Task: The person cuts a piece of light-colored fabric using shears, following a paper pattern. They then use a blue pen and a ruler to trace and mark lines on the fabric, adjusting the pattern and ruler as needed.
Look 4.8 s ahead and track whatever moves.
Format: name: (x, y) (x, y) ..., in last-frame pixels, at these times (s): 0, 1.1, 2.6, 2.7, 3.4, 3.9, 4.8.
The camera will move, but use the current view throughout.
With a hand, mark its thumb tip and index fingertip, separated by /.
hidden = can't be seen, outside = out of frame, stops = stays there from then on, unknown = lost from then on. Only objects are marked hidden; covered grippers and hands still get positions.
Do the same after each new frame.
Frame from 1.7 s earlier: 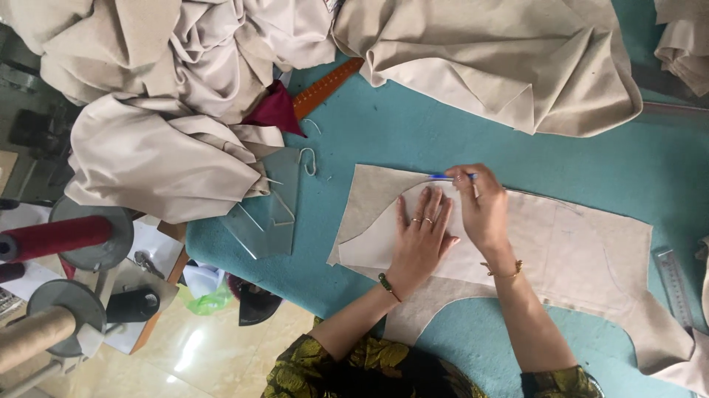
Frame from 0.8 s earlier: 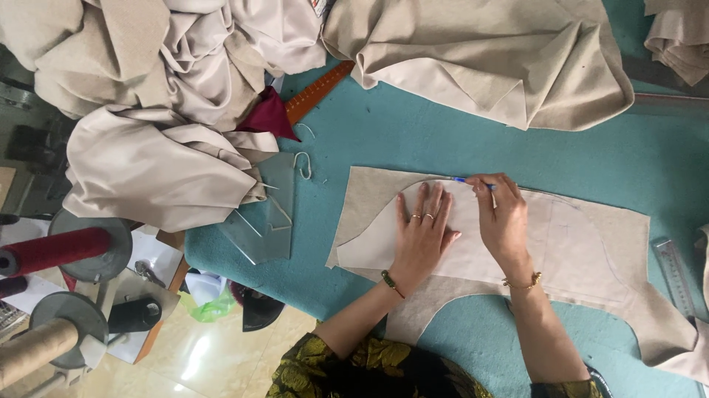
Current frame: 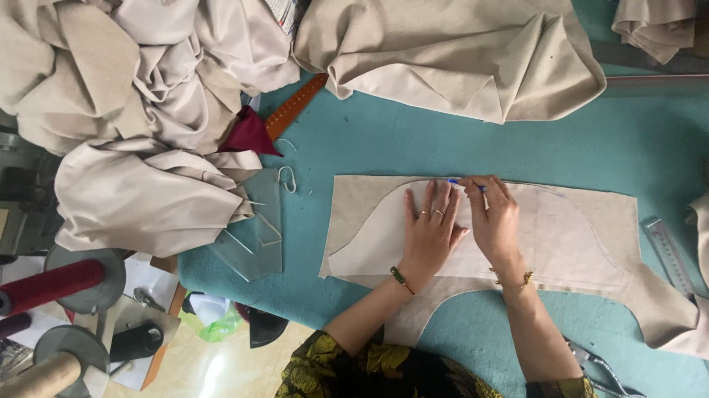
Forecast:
blue pen: (466, 185) (506, 188) (530, 193) (528, 192) (549, 196) (575, 199) (544, 226)
left hand: (465, 229)/(458, 193) (478, 231)/(474, 195) (507, 231)/(508, 196) (507, 230)/(507, 196) (522, 237)/(529, 201) (527, 235)/(531, 200) (489, 247)/(495, 213)
right hand: (471, 181)/(461, 182) (514, 188)/(503, 186) (538, 192)/(526, 187) (536, 192)/(523, 188) (560, 196)/(545, 193) (586, 200)/(571, 195) (559, 232)/(545, 225)

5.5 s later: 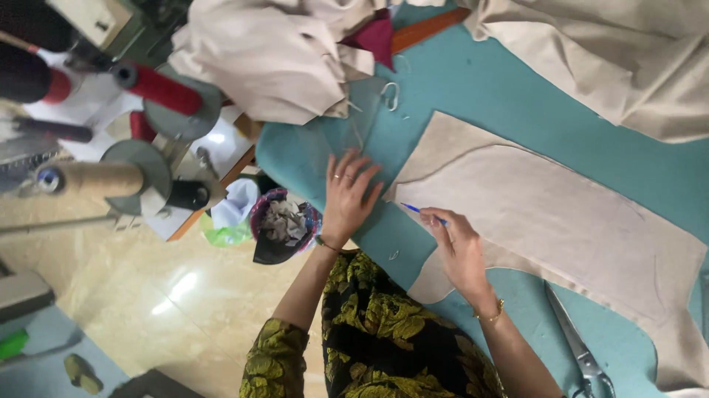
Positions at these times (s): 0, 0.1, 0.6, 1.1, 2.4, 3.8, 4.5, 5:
blue pen: (424, 213) (422, 207) (405, 197) (403, 198) (415, 182) (463, 234) hidden hidden
left hand: (385, 187)/(381, 170) (391, 205)/(389, 192) (416, 229)/(404, 201) (415, 227)/(402, 203) (410, 221)/(402, 200) (428, 206)/(421, 182) (455, 252)/(463, 220) (533, 335)/(556, 301)
right hand: (434, 218)/(425, 208) (432, 210)/(422, 203) (410, 192)/(406, 193) (405, 193)/(403, 195) (423, 181)/(416, 180) (467, 239)/(464, 232) (652, 351)/(667, 345) outside

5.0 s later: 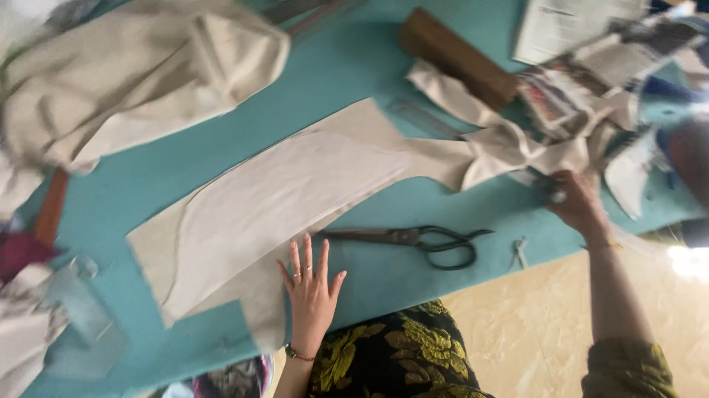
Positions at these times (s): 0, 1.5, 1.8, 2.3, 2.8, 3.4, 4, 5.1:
blue pen: hidden (354, 190) (341, 200) (339, 198) (329, 195) (329, 196) (329, 196) (232, 299)
long clear ruler with red markings: (576, 206) (291, 226) (289, 239) (267, 258) (267, 254) (267, 258) (260, 259) (255, 262)
left hand: (346, 273)/(324, 241) (211, 316)/(181, 309) (193, 331)/(166, 318) (191, 334)/(168, 322) (194, 333)/(168, 321) (187, 327)/(165, 319) (178, 321)/(156, 318) (205, 287)/(213, 285)
right hand: (546, 205)/(551, 175) (352, 203)/(333, 193) (346, 209)/(327, 201) (350, 208)/(327, 201) (343, 208)/(321, 201) (341, 213)/(320, 202) (339, 214)/(316, 203) (238, 294)/(228, 296)

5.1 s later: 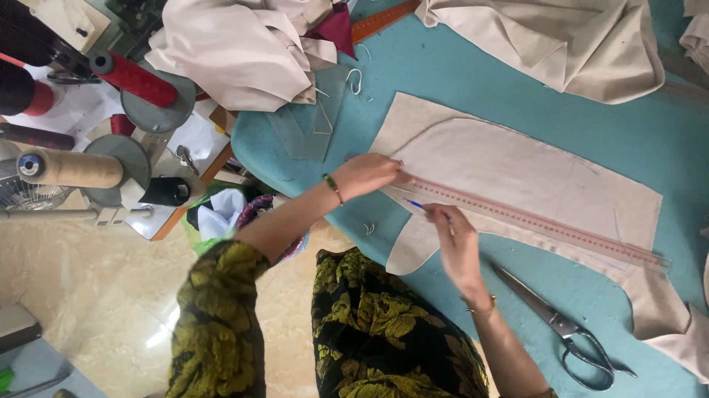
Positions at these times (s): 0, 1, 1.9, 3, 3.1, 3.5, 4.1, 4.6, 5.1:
blue pen: (428, 211) (437, 205) (495, 230) (524, 243) (518, 240) (518, 241) (516, 237) (562, 259) (563, 256)
long clear ruler with red markings: (516, 219) (511, 215) (505, 212) (495, 216) (495, 215) (499, 214) (503, 215) (491, 216) (493, 216)
left hand: (394, 177)/(399, 181) (396, 172)/(425, 183) (442, 185)/(455, 199) (511, 222)/(527, 233) (513, 224)/(535, 233) (515, 226)/(534, 217) (515, 222)/(537, 223) (525, 227)/(541, 232) (535, 235)/(557, 245)
right hand: (438, 213)/(426, 206) (439, 212)/(436, 204) (492, 239)/(488, 232) (528, 250)/(520, 241) (523, 246)/(514, 238) (523, 247)/(513, 239) (522, 244)/(513, 235) (565, 271)/(558, 260) (571, 266)/(561, 256)

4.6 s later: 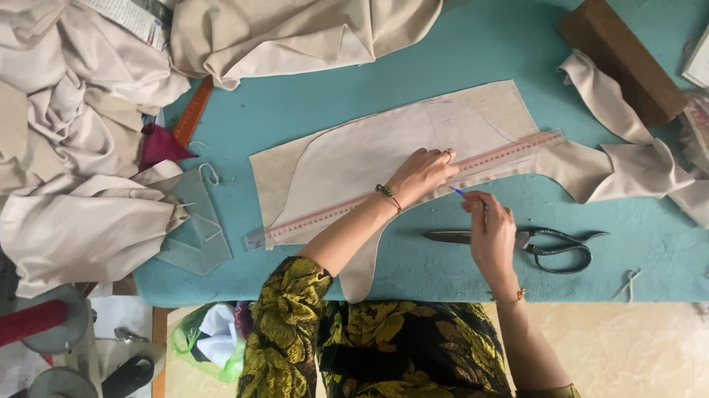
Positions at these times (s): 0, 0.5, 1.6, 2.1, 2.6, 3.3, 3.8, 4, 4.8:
blue pen: (468, 196) (467, 192) (502, 182) (502, 181) (531, 178) (552, 170) (544, 170) (542, 170) (550, 171)
left hand: (438, 177)/(452, 174) (448, 180)/(468, 176) (472, 172)/(487, 163) (474, 171)/(489, 164) (482, 168)/(494, 165) (493, 166)/(510, 162) (494, 167)/(510, 164) (493, 167)/(510, 164) (493, 157)/(511, 167)
right hand: (476, 203)/(465, 198) (477, 196)/(466, 193) (515, 187)/(499, 183) (515, 185)/(500, 181) (542, 183)/(529, 178) (555, 175)/(545, 169) (555, 176)/(542, 172) (554, 176)/(540, 171) (563, 173)/(549, 169)

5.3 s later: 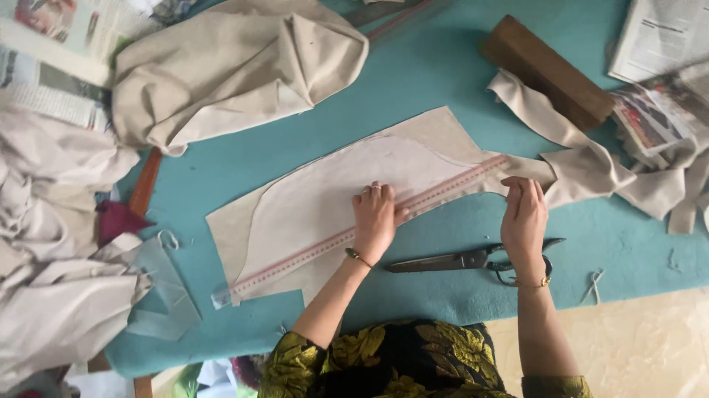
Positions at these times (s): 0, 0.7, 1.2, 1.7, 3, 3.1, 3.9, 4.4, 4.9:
blue pen: (520, 188) (473, 175) (519, 140) (536, 154) (494, 153) (490, 153) (348, 137) stops
long clear ruler with red markings: (363, 229) (376, 223) (466, 107) (464, 118) stops
left hand: (408, 214)/(392, 201) (355, 224)/(345, 225) (350, 241)/(353, 241) (339, 219)/(341, 224) (342, 245)/(319, 225) (337, 236)/(317, 220) (328, 162)/(318, 161) (315, 161)/(308, 159) (308, 227)/(291, 216)
right hand: (515, 188)/(503, 184) (429, 214)/(429, 197) (496, 136)/(493, 135) (514, 147)/(514, 146) (529, 140)/(510, 136) (522, 143)/(488, 136) (335, 132)/(342, 138) stops

